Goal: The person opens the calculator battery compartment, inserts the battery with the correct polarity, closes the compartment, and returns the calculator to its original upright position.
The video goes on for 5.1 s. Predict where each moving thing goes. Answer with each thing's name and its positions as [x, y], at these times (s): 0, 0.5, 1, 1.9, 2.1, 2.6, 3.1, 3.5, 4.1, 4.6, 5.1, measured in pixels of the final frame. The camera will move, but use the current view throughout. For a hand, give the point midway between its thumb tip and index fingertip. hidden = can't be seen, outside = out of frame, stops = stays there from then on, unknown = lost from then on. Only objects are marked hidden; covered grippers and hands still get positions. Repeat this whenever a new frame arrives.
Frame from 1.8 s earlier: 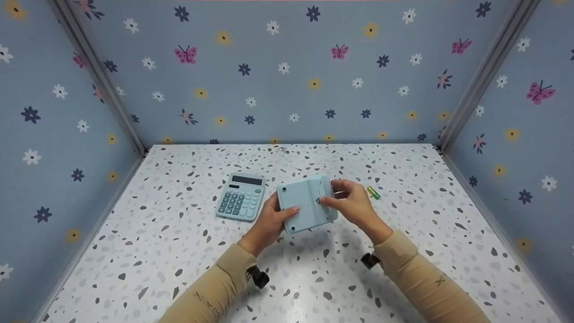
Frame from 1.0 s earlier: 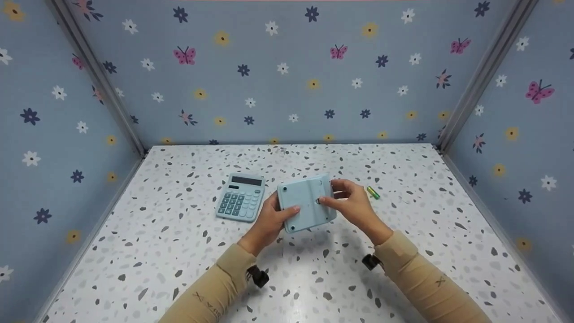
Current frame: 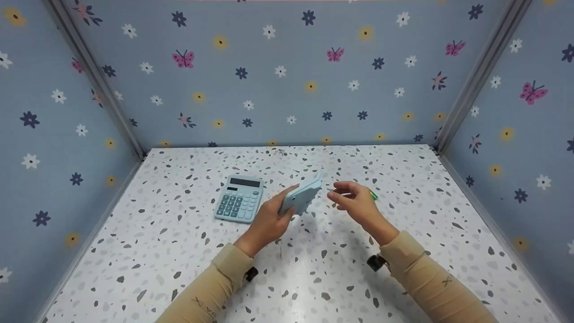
light blue calculator: [301, 197] [305, 195] [308, 200] [311, 203] [312, 203] [317, 204] [317, 205] [316, 206] [316, 205] [313, 193] [315, 186]
left hand: [291, 193] [294, 198] [301, 206] [307, 210] [307, 215] [303, 204] [292, 190] [290, 193] [290, 192] [285, 184] [288, 180]

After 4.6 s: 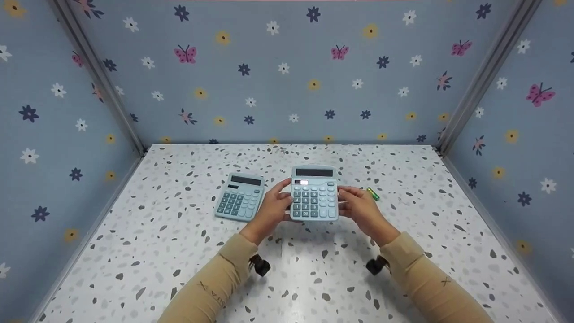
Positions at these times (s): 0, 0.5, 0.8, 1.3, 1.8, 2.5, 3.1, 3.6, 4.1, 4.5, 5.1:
light blue calculator: [315, 193] [317, 186] [319, 177] [318, 166] [318, 163] [317, 173] [316, 182] stops
left hand: [287, 183] [290, 178] [292, 174] [291, 163] [292, 161] [292, 174] [291, 181] [292, 183] [290, 181] [284, 174] [277, 171]
right hand: [330, 186] [331, 185] [333, 177] [332, 168] [331, 165] [330, 173] [330, 182] [330, 185] [330, 183] [329, 173] [320, 165]

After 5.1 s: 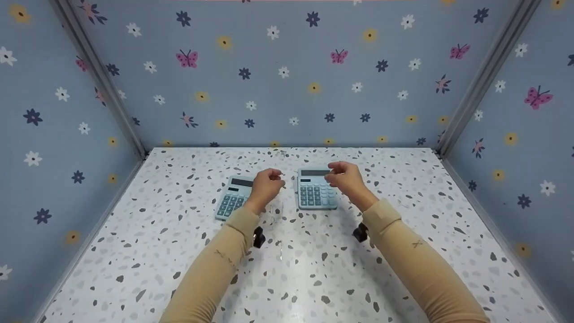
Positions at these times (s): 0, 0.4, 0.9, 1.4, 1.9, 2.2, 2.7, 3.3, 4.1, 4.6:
left hand: [277, 173] [269, 174] [255, 174] [238, 173] [219, 178] [214, 182] [213, 187] [214, 190] [215, 197] [221, 191]
right hand: [320, 167] [310, 170] [295, 177] [279, 187] [269, 193] [264, 199] [256, 202] [250, 202] [254, 208] [258, 202]

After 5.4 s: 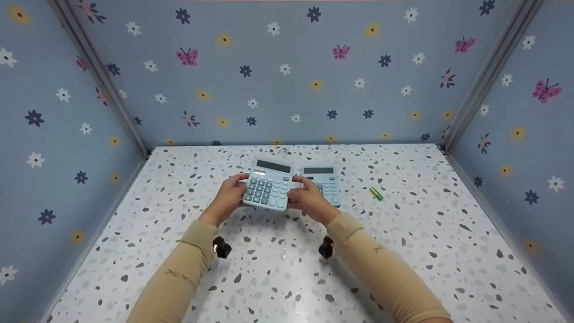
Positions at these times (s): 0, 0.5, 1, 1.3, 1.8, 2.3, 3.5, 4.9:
light blue calculator: [268, 185] [280, 183] [288, 183] [293, 186] [300, 195] [307, 212] [323, 218] [325, 214]
left hand: [242, 175] [253, 173] [261, 173] [266, 176] [274, 182] [285, 193] [291, 192] [309, 208]
right hand: [282, 182] [293, 180] [302, 179] [307, 184] [318, 188] [321, 191] [333, 198] [336, 197]

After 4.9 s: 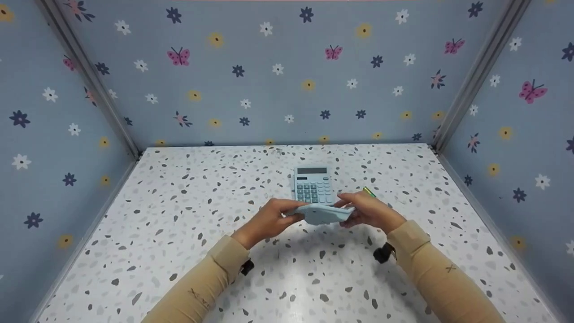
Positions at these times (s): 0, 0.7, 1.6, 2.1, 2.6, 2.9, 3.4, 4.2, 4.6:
light blue calculator: [318, 214] [312, 196] [309, 196] [309, 203] stops
left hand: [303, 209] [291, 192] [287, 187] [289, 191] stops
right hand: [329, 197] [331, 180] [326, 189] [327, 188] [321, 191] [319, 192] stops

